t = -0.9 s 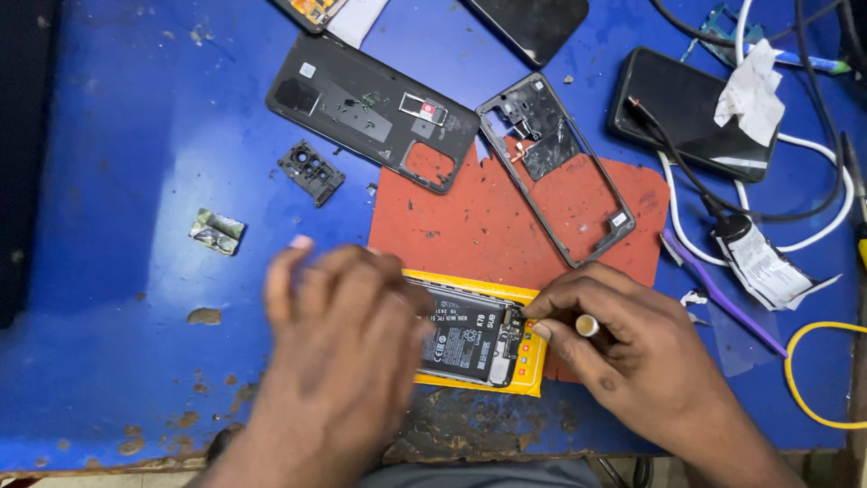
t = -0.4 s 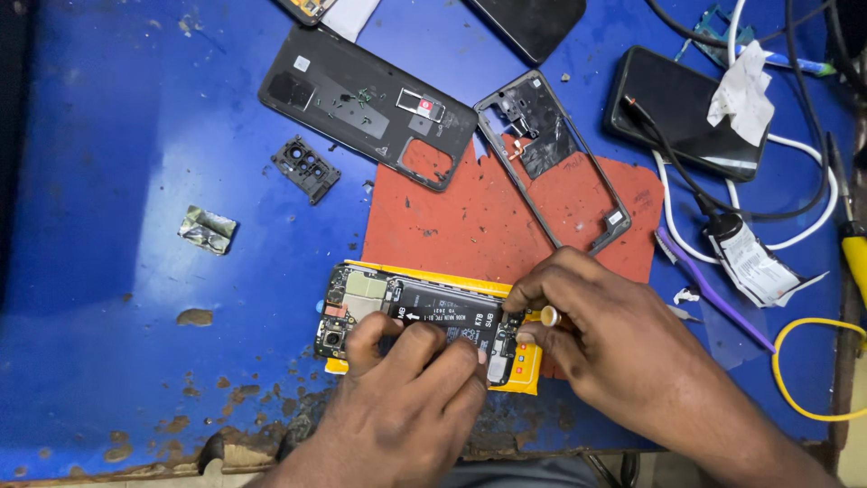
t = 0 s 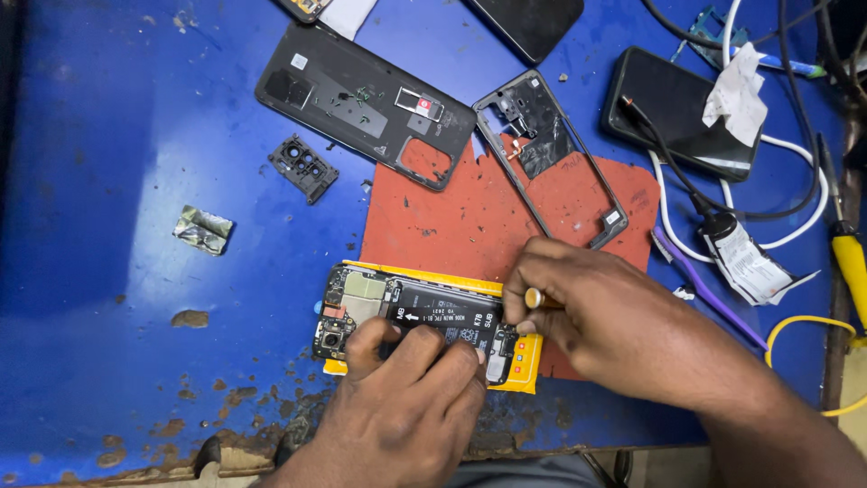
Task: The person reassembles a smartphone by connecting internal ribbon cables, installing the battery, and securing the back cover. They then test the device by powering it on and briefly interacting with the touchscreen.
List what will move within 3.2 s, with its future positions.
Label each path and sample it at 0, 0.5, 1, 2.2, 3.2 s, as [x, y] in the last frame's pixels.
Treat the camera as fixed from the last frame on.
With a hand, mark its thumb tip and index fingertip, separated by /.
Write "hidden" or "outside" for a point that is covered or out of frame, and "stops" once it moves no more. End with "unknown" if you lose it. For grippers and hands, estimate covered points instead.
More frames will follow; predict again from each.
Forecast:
small screwdriver with a brass-coloured cap: [535, 298] [628, 334] [552, 393] [587, 335] [548, 307]
left hand: [466, 399]/[466, 383] [465, 400]/[468, 375] [455, 400]/[468, 364] [457, 404]/[467, 375] [457, 401]/[468, 373]
right hand: [540, 335]/[519, 312] [572, 330]/[562, 317] [500, 362]/[525, 355] [546, 329]/[541, 309] [533, 315]/[533, 304]

